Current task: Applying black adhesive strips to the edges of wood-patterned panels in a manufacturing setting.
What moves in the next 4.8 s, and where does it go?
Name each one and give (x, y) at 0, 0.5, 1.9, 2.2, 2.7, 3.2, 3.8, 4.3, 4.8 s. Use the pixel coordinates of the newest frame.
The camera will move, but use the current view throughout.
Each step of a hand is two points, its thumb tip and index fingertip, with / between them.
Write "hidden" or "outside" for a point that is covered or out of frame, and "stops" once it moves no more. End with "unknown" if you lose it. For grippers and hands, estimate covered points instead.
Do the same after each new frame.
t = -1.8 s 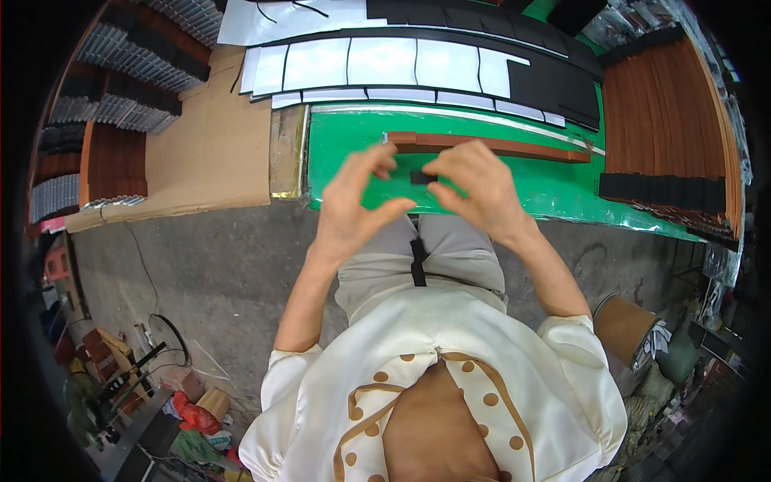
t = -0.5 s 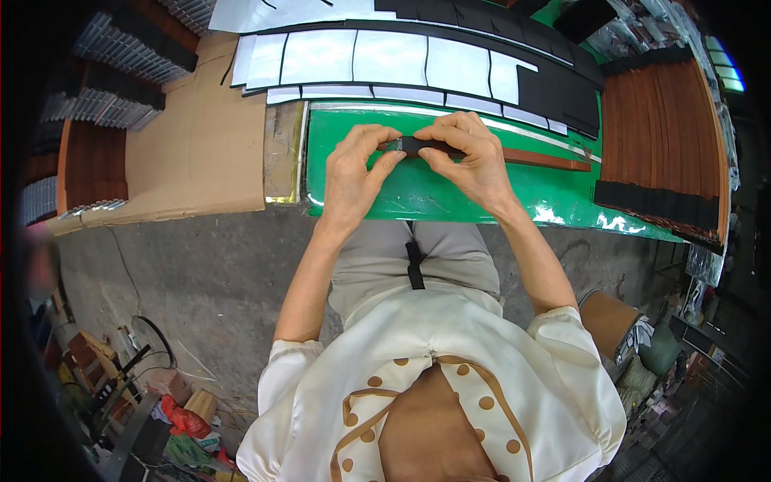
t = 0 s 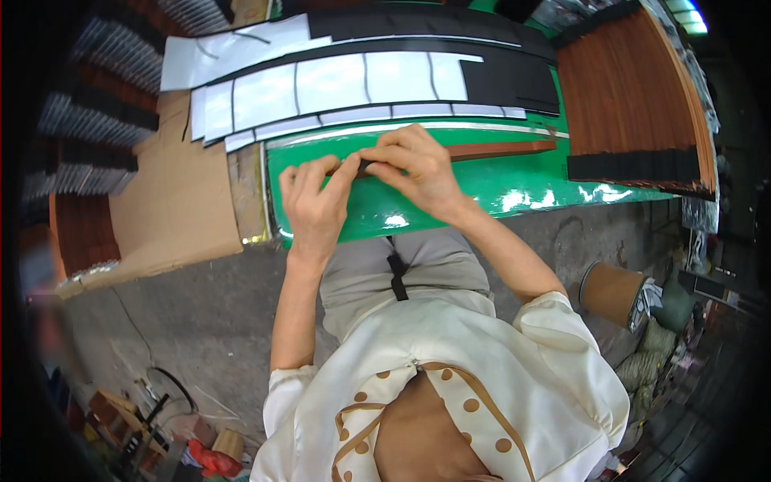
wood-patterned panel: (455, 153) (466, 152) (466, 152) (466, 152) (466, 152) (474, 153) stops
long black adhesive strip: (472, 72) (473, 67) (545, 111) (551, 151) (563, 177) (561, 151) (546, 149) stops
left hand: (352, 178)/(356, 158) (404, 125)/(412, 102) (498, 108)/(503, 84) (516, 160)/(530, 145) (528, 186)/(540, 174) (521, 165)/(523, 139) (522, 154)/(520, 144) unknown
right hand: (374, 171)/(368, 155) (475, 69)/(460, 57) (545, 107)/(536, 105) (547, 151)/(537, 150) (551, 187)/(566, 163) (547, 162)/(552, 145) (538, 155)/(539, 142) stops

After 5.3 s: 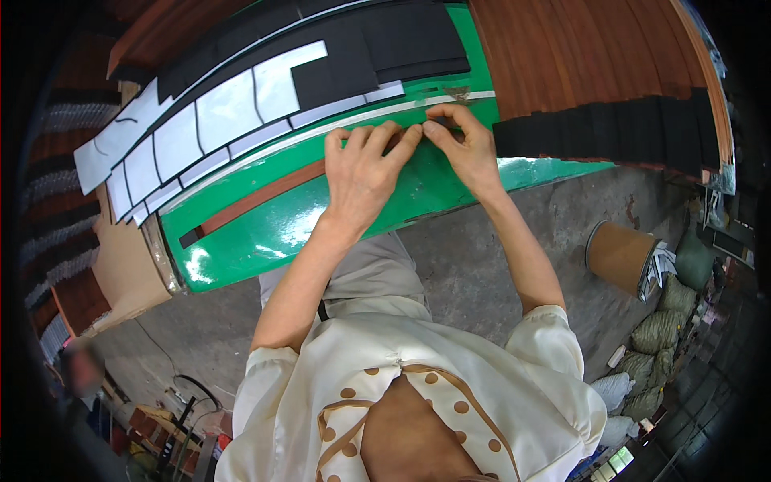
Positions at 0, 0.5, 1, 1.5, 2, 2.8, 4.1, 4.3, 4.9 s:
wood-patterned panel: (313, 171) (333, 159) (270, 183) (329, 146) (294, 163) (270, 195) stops
wood-patterned panel: hidden hidden (57, 331) (59, 299) (67, 351) (270, 199) (309, 174) stops
long black adhesive strip: (438, 128) (451, 119) hidden hidden hidden hidden hidden hidden hidden
short black adhesive strip: hidden hidden hidden hidden hidden hidden (164, 88) (164, 88) (125, 259)
left hand: (399, 152)/(415, 128) (310, 204)/(309, 184) (191, 259)/(186, 252) (76, 305)/(60, 315) (95, 376)/(97, 363) (214, 264)/(212, 231) (187, 116)/(177, 102) (188, 115)/(177, 102) (176, 232)/(176, 218)
right hand: (428, 128)/(432, 115) (472, 111)/(458, 100) (461, 130)/(459, 113) (451, 129)/(445, 116) (390, 151)/(379, 153) (305, 197)/(288, 183) (199, 83)/(196, 82) (194, 80)/(195, 76) (184, 220)/(171, 221)

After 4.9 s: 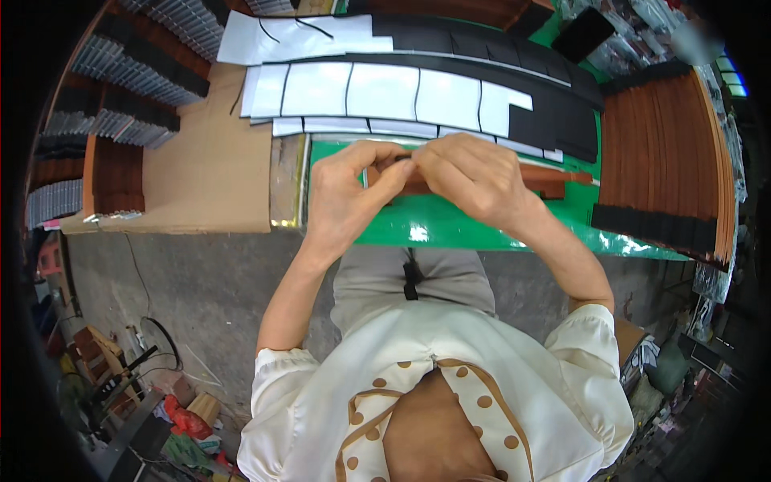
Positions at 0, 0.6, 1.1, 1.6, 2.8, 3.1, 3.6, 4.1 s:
wood-patterned panel: (525, 174) (516, 188) (504, 179) stops
short black adhesive strip: (404, 157) (421, 181) (406, 181) (403, 181) hidden hidden (407, 180) (407, 180)
long black adhesive strip: hidden hidden hidden hidden (505, 111) (545, 102) (574, 188) (567, 218)
left hand: (408, 170)/(399, 157) (392, 207)/(378, 170) (396, 186)/(389, 168) (395, 186)/(389, 169) (473, 142)/(481, 117) (472, 137)/(483, 113) (557, 194)/(574, 186) (552, 224)/(566, 212)
right hand: (431, 166)/(431, 157) (431, 191)/(429, 172) (421, 185)/(418, 166) (419, 184)/(416, 167) (515, 116)/(497, 105) (555, 107)/(554, 101) (584, 191)/(573, 183) (567, 227)/(578, 213)

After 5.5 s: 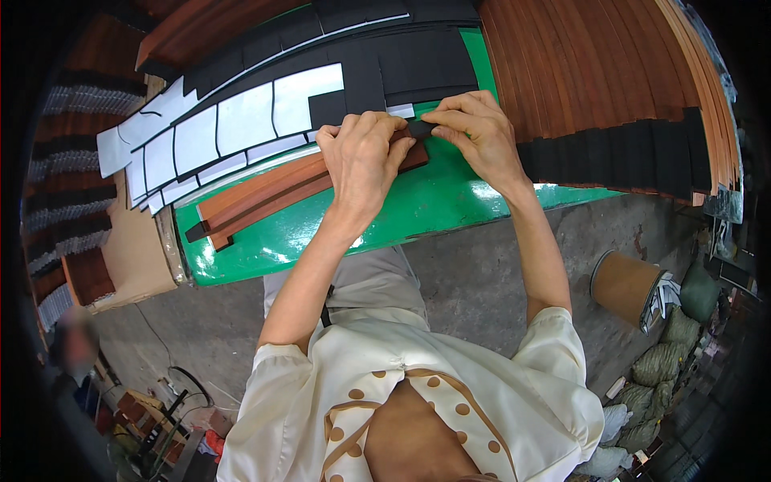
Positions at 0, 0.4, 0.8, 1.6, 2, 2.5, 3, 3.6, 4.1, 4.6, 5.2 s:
wood-patterned panel: (313, 170) (315, 169) (317, 170) (324, 162) (291, 174) (325, 159) (289, 175) (273, 193) stops
wood-patterned panel: hidden hidden hidden (69, 282) (69, 282) (69, 271) (74, 320) (241, 248) (279, 186) (299, 188) (299, 188)
long black adhesive strip: (420, 128) (421, 129) (431, 125) (454, 122) hidden hidden hidden hidden hidden hidden hidden
left hand: (406, 141)/(400, 128) (409, 142)/(404, 123) (411, 141)/(409, 127) (195, 240)/(194, 225) (215, 244)/(197, 226) (87, 286)/(67, 294) (103, 365)/(103, 350) (191, 304)/(203, 275) (208, 233)/(208, 199) (208, 112)/(195, 98) (193, 112)/(186, 103)

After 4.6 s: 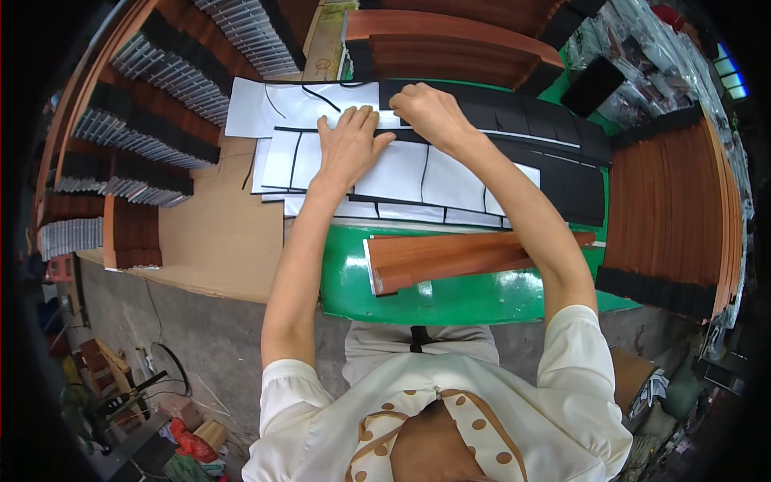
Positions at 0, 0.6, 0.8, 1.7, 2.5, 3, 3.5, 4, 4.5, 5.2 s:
wood-patterned panel: (482, 258) (482, 258) (482, 258) (516, 247) (512, 244) (509, 246) (493, 249) stops
short black adhesive strip: (390, 102) (391, 94) (393, 128) (404, 276) (395, 274) (407, 279) (410, 281) (406, 282) stops
long black adhesive strip: hidden hidden hidden hidden hidden hidden hidden (515, 189) (594, 195) (571, 297)
left hand: (388, 138)/(375, 114) (382, 132)/(370, 115) (386, 130)/(375, 125) (381, 290)/(365, 260) (388, 278)/(377, 261) (384, 278)/(394, 269) (393, 282)/(399, 265) (463, 211)/(478, 195) (485, 183)/(490, 172) (551, 299)/(568, 298)
right hand: (403, 115)/(401, 109) (406, 94)/(406, 92) (405, 129)/(400, 123) (420, 276)/(414, 263) (411, 277)/(405, 263) (421, 279)/(412, 266) (504, 218)/(497, 197) (527, 192)/(507, 185) (602, 190)/(596, 185) (589, 296)/(581, 281)

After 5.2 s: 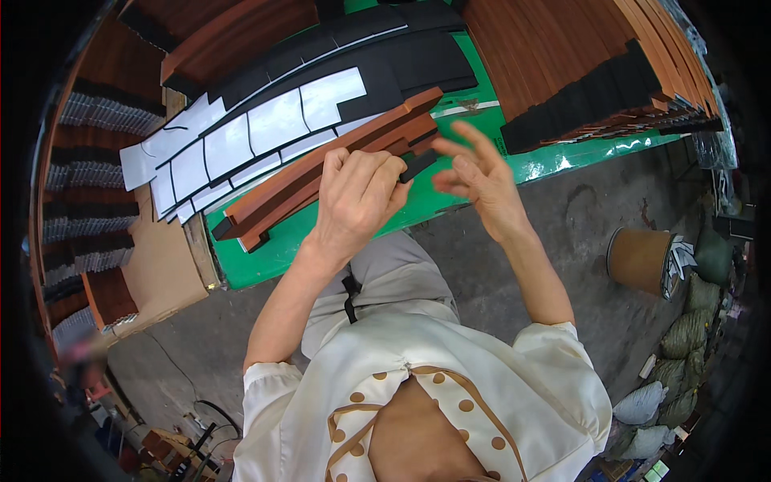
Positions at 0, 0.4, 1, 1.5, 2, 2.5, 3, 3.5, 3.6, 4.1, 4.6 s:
wood-patterned panel: (316, 163) (316, 163) (322, 170) (323, 170) (324, 173) (324, 174) (346, 165) (354, 149) (358, 150) (359, 152) (302, 181)
wood-patterned panel: (92, 301) (92, 301) (92, 301) (92, 301) (92, 301) (92, 301) (92, 301) (92, 301) (92, 301) (92, 290) (129, 363)
short black adhesive strip: (223, 228) (223, 228) (223, 228) (223, 228) (223, 228) (223, 228) (242, 245) hidden hidden hidden hidden
long black adhesive strip: (417, 166) (437, 156) (416, 104) (415, 104) (426, 100) (425, 100) (442, 111) hidden hidden hidden hidden
left hand: (398, 180)/(399, 166) (420, 179)/(413, 147) (406, 120)/(398, 107) (406, 119)/(398, 106) (408, 117)/(406, 103) (406, 121)/(413, 100) (228, 243)/(227, 237) (206, 270)/(188, 262) (155, 301)/(140, 299) (104, 307)/(94, 313) (171, 419)/(171, 403)
right hand: (456, 156)/(444, 146) (453, 163)/(446, 143) (432, 107)/(424, 92) (430, 107)/(423, 93) (437, 92)/(434, 79) (437, 87)/(430, 80) (448, 99)/(443, 93) (471, 117)/(472, 96) (482, 108)/(482, 90) (403, 120)/(393, 117) (303, 195)/(289, 197)

